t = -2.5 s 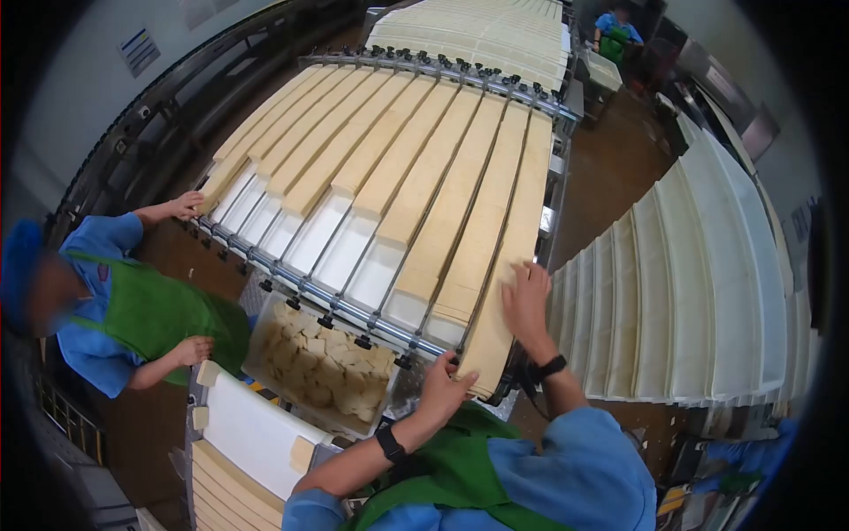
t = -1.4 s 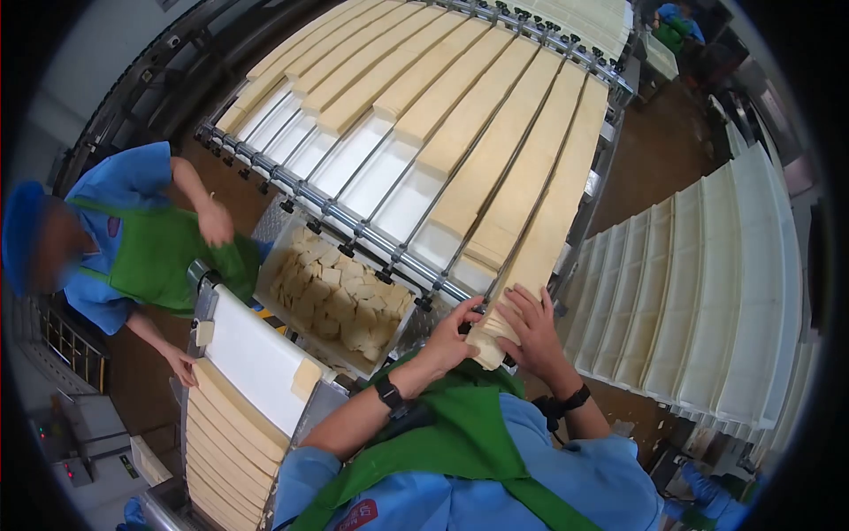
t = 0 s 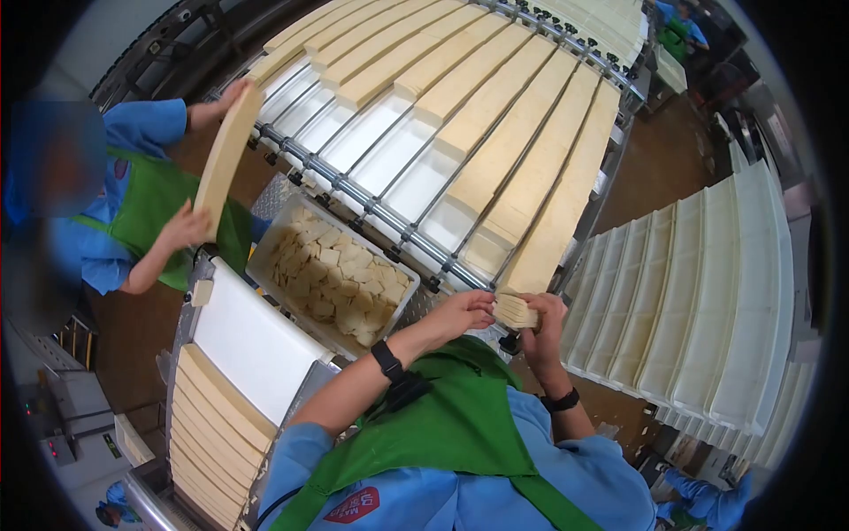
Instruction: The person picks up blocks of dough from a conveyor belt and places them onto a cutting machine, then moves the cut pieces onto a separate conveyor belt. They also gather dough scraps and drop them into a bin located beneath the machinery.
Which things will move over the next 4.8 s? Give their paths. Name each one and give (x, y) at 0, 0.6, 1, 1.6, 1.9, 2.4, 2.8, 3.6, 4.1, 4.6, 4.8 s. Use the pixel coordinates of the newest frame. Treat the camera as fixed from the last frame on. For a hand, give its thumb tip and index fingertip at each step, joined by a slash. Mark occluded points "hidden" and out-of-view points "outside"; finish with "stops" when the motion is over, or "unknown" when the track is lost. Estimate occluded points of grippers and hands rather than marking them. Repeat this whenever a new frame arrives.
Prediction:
small layered dough chunk: (515, 311) (563, 292) (533, 296) (385, 293) (323, 298) hidden hidden hidden hidden hidden hidden
long dough block: (228, 394) (228, 394) (228, 394) (228, 394) (228, 394) (228, 394) (228, 394) (221, 378) (231, 354) (242, 313) (262, 221)
left hand: (485, 313)/(494, 300) (509, 308)/(516, 293) (497, 297)/(503, 293) (372, 306)/(365, 286) (298, 348)/(283, 327) (288, 375)/(279, 362) (267, 413)/(256, 409) (284, 413)/(254, 417) (279, 386)/(249, 397) (282, 365)/(250, 372) (276, 297)/(241, 287)
right hand: (521, 318)/(528, 303) (573, 293)/(559, 276) (553, 283)/(533, 260) (398, 286)/(382, 256) (375, 305)/(364, 267) (508, 291)/(517, 246) (513, 288)/(516, 237) (200, 339)/(190, 324) (212, 314)/(209, 293) (237, 277)/(238, 249) (284, 176)/(293, 149)

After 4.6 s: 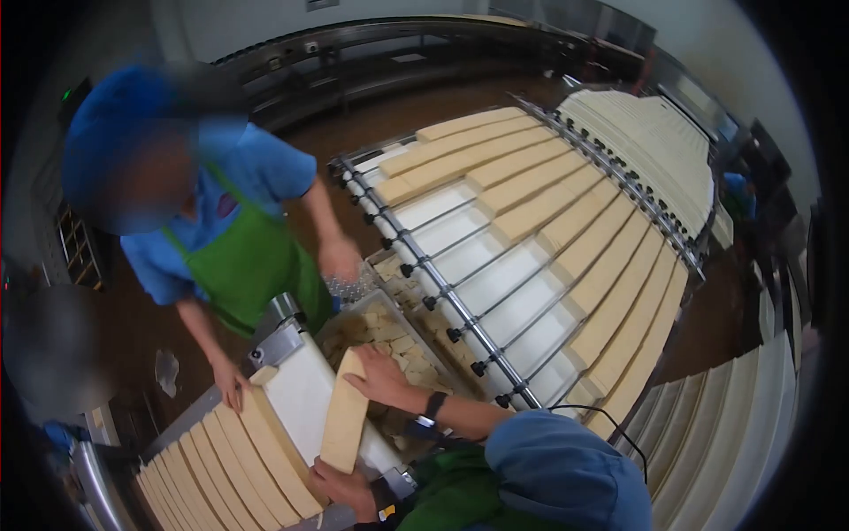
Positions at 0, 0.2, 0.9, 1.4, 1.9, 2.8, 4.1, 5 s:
long dough block: (345, 412) (414, 347) (513, 266) (516, 261) stops
long dough block: (259, 458) (259, 458) (259, 458) (259, 458) (272, 446) (308, 425) (534, 297) (543, 294)
left hand: (354, 462)/(319, 459) (386, 409)/(358, 390) (480, 294)/(463, 272) (438, 332)/(424, 312) (311, 498)/(282, 510) (315, 479)/(280, 473) (495, 326)/(478, 300) (366, 438)/(362, 430)
right hand: (346, 374)/(354, 348) (441, 308)/(457, 286) (505, 274)/(525, 253) (469, 308)/(474, 274) (269, 417)/(255, 402) (298, 384)/(305, 366) (526, 298)/(543, 277) (465, 343)/(461, 308)

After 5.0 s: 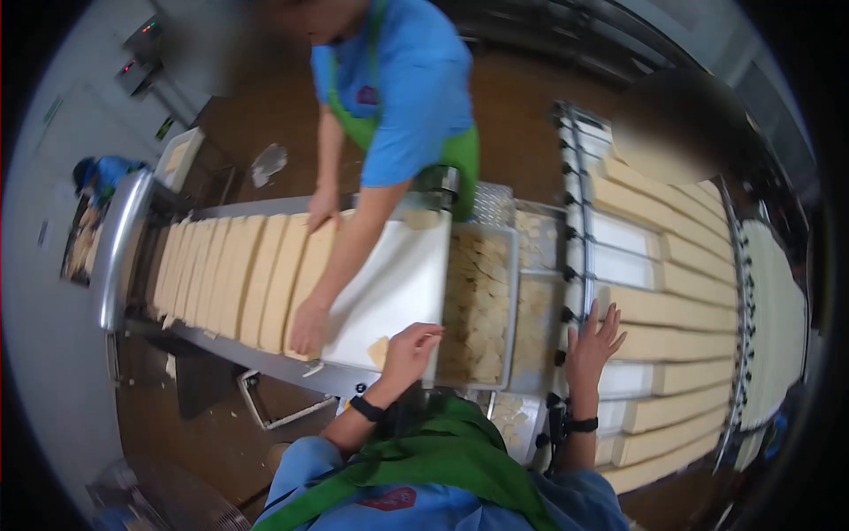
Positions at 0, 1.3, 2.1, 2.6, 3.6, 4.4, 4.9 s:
long dough block: (283, 283) (346, 285) (541, 345) (625, 388) (632, 384) stops
long dough block: (236, 276) (236, 276) (236, 276) (236, 276) (236, 276) (281, 275) (284, 283)
left hand: (437, 339)/(440, 330) (318, 333)/(293, 308) (470, 354)/(477, 320) (599, 392)/(614, 362) (474, 339)/(480, 311) (281, 335)/(251, 327) (284, 330)/(256, 319)
right hand: (574, 330)/(597, 300) (371, 249)/(388, 234) (599, 355)/(619, 349) (652, 372)/(668, 378) (583, 387)/(605, 360) (295, 255)/(292, 236) (287, 241)/(292, 221)

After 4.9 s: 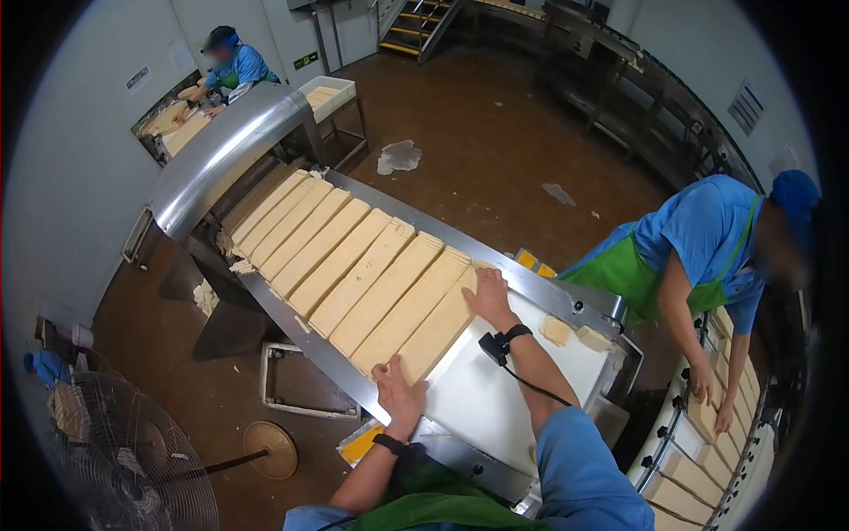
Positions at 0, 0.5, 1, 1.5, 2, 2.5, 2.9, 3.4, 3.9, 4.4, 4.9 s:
long dough block: (439, 331) (511, 389) (543, 437) outside outside stops
left hand: (425, 384)/(398, 359) (461, 406)/(462, 367) (491, 431)/(506, 407) outside outside outside outside/(637, 530) (569, 467)/(590, 448) (553, 486)/(573, 479) (547, 489)/(566, 483) (552, 494)/(570, 490)
right hand: (464, 290)/(477, 272) (563, 388)/(582, 384) (585, 455)/(606, 453) outside outside outside outside outside outside outside outside

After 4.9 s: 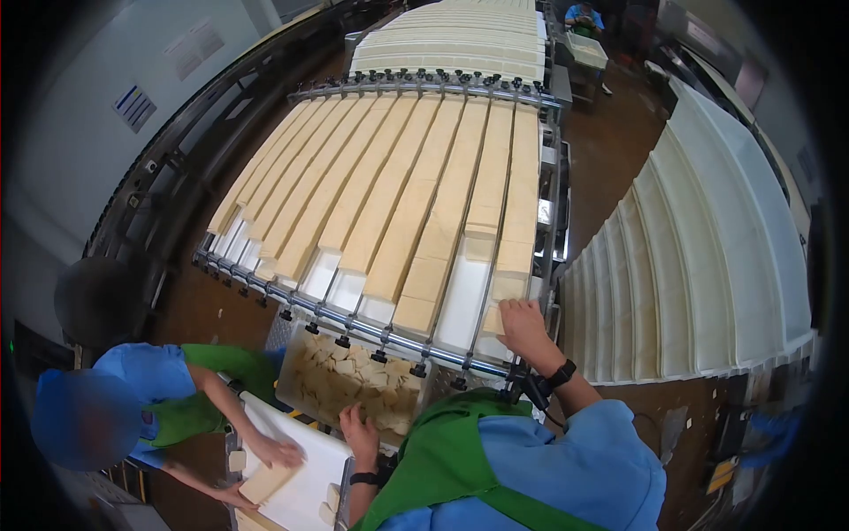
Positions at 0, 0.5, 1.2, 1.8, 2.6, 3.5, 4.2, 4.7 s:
small square dough chunk: (500, 316) (506, 284) hidden hidden hidden hidden hidden (489, 303)
short dough block: hidden hidden hidden outside (307, 522) (316, 472) (301, 462) (447, 360)
left hand: (369, 421)/(359, 405) (373, 423)/(364, 408) (326, 448)/(316, 438) outside (319, 529)/outside (317, 497)/(310, 496) (304, 477)/(290, 474) (442, 399)/(427, 376)
right hand: (501, 337)/(503, 309) (514, 296)/(515, 271) (500, 292)/(496, 254) (274, 492)/(257, 489) (304, 520)/(292, 511) (306, 471)/(292, 453) (303, 467)/(288, 444) (461, 362)/(470, 340)

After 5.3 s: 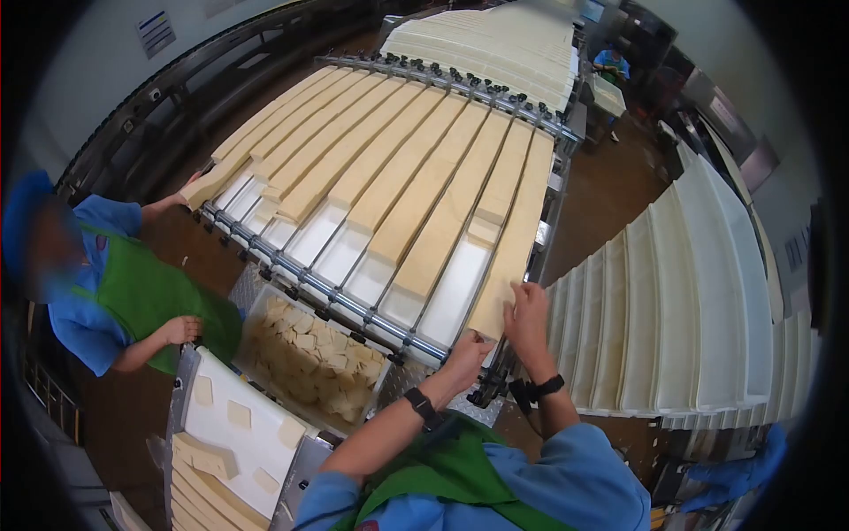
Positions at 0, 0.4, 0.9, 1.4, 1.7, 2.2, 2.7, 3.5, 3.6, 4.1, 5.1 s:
short dough block: (495, 305) (501, 285) stops
long dough block: (219, 498) (219, 498) (229, 477) (239, 464) (241, 461) (245, 451) (254, 434) (233, 429) (233, 422) (239, 396) (301, 355)
left hand: (493, 342)/(494, 335) (389, 377)/(394, 356) (263, 517)/outside (257, 506)/(242, 522) (256, 503)/(241, 519) (255, 493)/(237, 507) (258, 480)/(230, 488) (225, 467)/(201, 477) (223, 448)/(200, 462) (258, 432)/(223, 431) (270, 398)/(240, 389)
right hand: (503, 310)/(512, 284) (483, 334)/(484, 292) (268, 418)/(243, 401) (192, 460)/(181, 448) (190, 463)/(180, 447) (196, 452)/(185, 432) (206, 423)/(195, 396) (185, 433)/(154, 403) (175, 442)/(137, 411) (168, 410)/(163, 393) (285, 349)/(282, 311)

